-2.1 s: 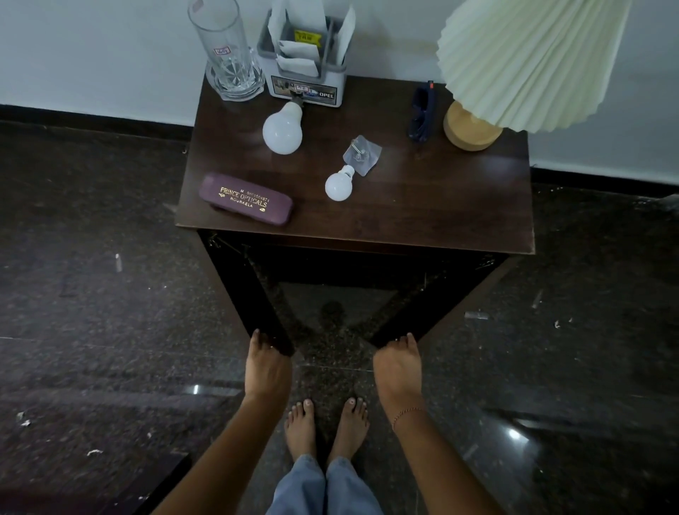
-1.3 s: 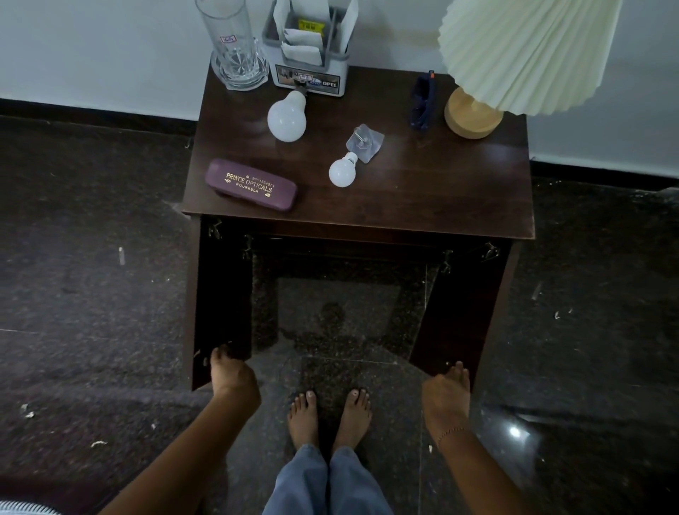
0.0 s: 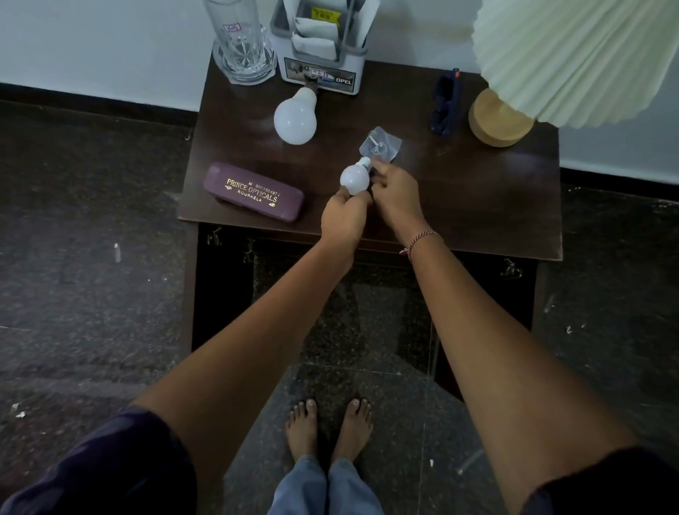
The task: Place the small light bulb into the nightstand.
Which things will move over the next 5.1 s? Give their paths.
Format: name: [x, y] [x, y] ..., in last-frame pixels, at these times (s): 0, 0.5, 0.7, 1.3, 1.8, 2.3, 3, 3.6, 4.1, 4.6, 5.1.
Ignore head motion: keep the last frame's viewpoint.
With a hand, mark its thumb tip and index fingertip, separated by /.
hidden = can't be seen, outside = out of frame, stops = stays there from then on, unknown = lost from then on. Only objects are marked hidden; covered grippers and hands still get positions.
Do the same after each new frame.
small white light bulb: [355, 177] [352, 195] [351, 227] [338, 276] [348, 238] [319, 210] [313, 202] [313, 231] stops
clear adhesive wall hook: [380, 145] [380, 145] [380, 145] [380, 145] [380, 145] [380, 145] [380, 145] [380, 145] [380, 145] [389, 154] [381, 223]
left hand: [368, 202]/[364, 191] [352, 222]/[353, 204] [341, 247]/[334, 223] [331, 287]/[324, 271] [341, 244]/[336, 234] [315, 218]/[311, 208] [302, 212]/[293, 202] [301, 233]/[298, 219] [350, 225]/[365, 215] [368, 172]/[366, 167] [359, 224]/[365, 217]
right hand: [377, 183]/[367, 161] [373, 187]/[375, 171] [371, 230]/[373, 213] [361, 286]/[358, 273] [363, 248]/[362, 235] [336, 222]/[333, 211] [332, 217]/[328, 213] [332, 252]/[320, 256] [408, 198]/[395, 187] [402, 170]/[407, 128] [399, 224]/[395, 215]

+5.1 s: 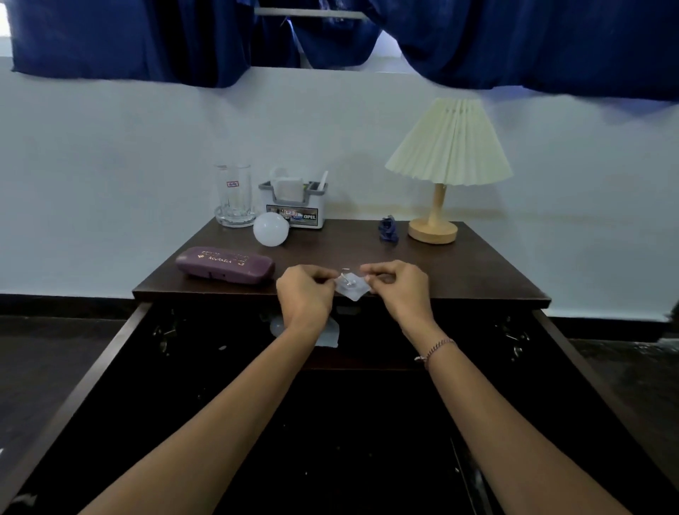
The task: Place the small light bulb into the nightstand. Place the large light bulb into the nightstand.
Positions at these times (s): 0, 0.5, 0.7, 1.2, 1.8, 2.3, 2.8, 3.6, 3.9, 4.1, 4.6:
large white light bulb: [271, 228] [271, 228] [271, 228] [271, 228] [271, 228] [271, 228] [273, 229] [308, 230] [327, 235] [344, 248] [404, 300]
clear adhesive wall hook: [352, 285] [369, 366] [369, 347] [371, 340] [366, 339] stops
left hand: [329, 277]/[334, 272] [349, 357]/[356, 355] [350, 345]/[351, 341] [355, 341]/[358, 336] [332, 283]/[343, 278] [250, 215]/[261, 223] [256, 216]/[259, 219] [311, 222]/[293, 227] [353, 215]/[320, 244] [362, 238]/[323, 248] [416, 294]/[383, 297]
right hand: [369, 275]/[363, 267] [386, 359]/[384, 350] [385, 343]/[381, 334] [393, 343]/[387, 328] [355, 279]/[340, 260] [307, 242]/[303, 236] [306, 252]/[302, 225] [324, 240]/[325, 221] [351, 231]/[342, 214] [373, 232]/[367, 221] [447, 288]/[442, 293]

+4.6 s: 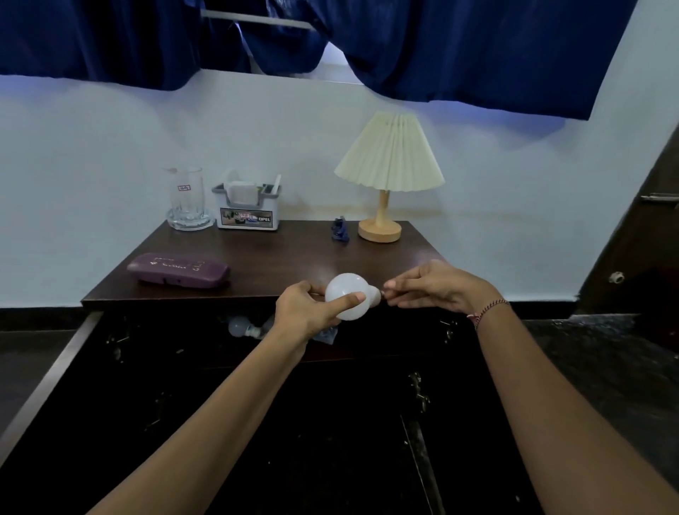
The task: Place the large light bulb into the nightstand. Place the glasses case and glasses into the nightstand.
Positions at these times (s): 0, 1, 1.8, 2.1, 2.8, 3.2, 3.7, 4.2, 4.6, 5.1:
large white light bulb: [351, 296] [359, 325] [356, 318] [357, 319] [350, 320] stops
purple glasses case: [178, 271] [178, 271] [178, 271] [178, 271] [178, 271] [178, 271] [239, 256] [266, 253] stops
left hand: [359, 292]/[331, 295] [350, 331]/[345, 326] [345, 321]/[344, 323] [347, 326]/[348, 324] [255, 340]/[268, 333] [162, 276]/[167, 243] [214, 248]/[215, 242] [263, 256]/[253, 242] [260, 259]/[246, 241] [262, 259]/[247, 245]
right hand: [387, 284]/[383, 289] [394, 329]/[389, 328] [375, 331]/[377, 326] [374, 330]/[383, 316] [260, 334]/[249, 343] [212, 265]/[193, 258] [253, 270]/[249, 242] [278, 259]/[280, 239] [277, 253]/[278, 239] [280, 255]/[266, 237]

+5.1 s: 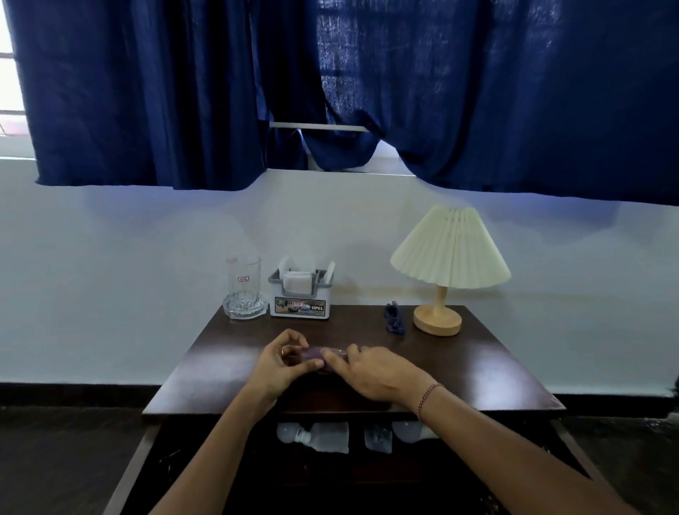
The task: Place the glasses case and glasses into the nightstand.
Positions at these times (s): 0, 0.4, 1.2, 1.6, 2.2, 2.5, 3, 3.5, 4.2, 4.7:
purple glasses case: [324, 358] [345, 358] [349, 350] [349, 349] [346, 349] [347, 348] [347, 348] [347, 348] [341, 347] [344, 339]
blue folded glasses: [394, 317] [394, 317] [394, 317] [395, 318] [405, 338] [408, 340] [401, 345] [408, 342] [345, 337] [332, 349]
left hand: [323, 367]/[307, 350] [327, 373]/[310, 332] stops
right hand: [341, 361]/[325, 339] [346, 343]/[334, 326] [392, 327]/[385, 308] [392, 333]/[387, 334] [413, 340]/[399, 329] [424, 332]/[409, 330] [425, 338]/[401, 316] [426, 344]/[413, 334] [362, 341]/[357, 328] [352, 356]/[343, 343]

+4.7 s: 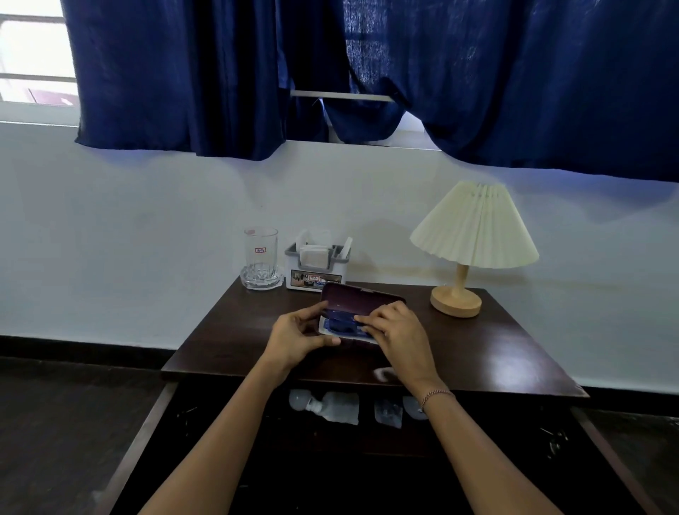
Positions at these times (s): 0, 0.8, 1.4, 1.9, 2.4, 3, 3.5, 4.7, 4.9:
blue folded glasses: [346, 323] [342, 326] [346, 326] [342, 326] [347, 325] [352, 322] [363, 334] hidden hidden
left hand: [336, 347]/[326, 305] [336, 346]/[327, 304] [334, 344]/[323, 303] [335, 345]/[324, 304] [333, 340]/[320, 302] [331, 334]/[304, 278] [336, 344]/[328, 302] [326, 321]/[325, 301] [326, 322]/[326, 301]
right hand: [365, 330]/[357, 317] [359, 334]/[350, 319] [368, 314]/[374, 293] [366, 328]/[351, 309] [369, 313]/[414, 267] [358, 343]/[394, 280] [388, 363]/[414, 309] [397, 344]/[405, 316] [397, 345]/[405, 318]

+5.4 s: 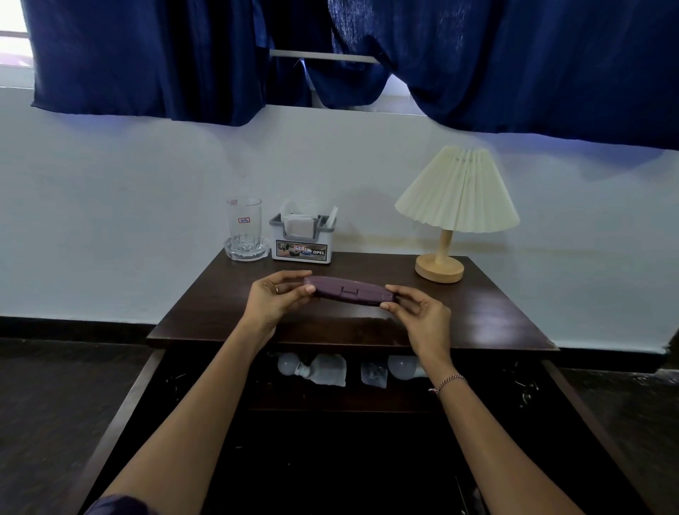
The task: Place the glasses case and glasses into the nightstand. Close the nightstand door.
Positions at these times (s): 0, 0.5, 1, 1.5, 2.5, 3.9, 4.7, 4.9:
dark wooden cabinet door: [129, 433] [129, 433] [129, 433] [129, 433] [129, 433] [129, 433] [129, 433] [147, 504]
dark wooden cabinet door: [571, 441] [571, 441] [571, 441] [571, 441] [571, 441] [571, 441] [571, 441] [591, 454]
purple glasses case: [349, 290] [350, 292] [339, 321] [323, 383] [349, 391] [351, 371] stops
left hand: [313, 291]/[311, 275] [313, 294]/[311, 277] [297, 338]/[292, 313] [279, 402]/[275, 372] [318, 407]/[314, 389] [284, 399]/[280, 391] [116, 503]/[111, 419] [118, 493]/[114, 417]
right hand: [382, 306]/[387, 285] [381, 308]/[387, 287] [381, 337]/[385, 313] [368, 402]/[366, 380] [386, 406]/[369, 388] [367, 398]/[366, 386] [527, 448]/[542, 390] [578, 449]/[573, 403]

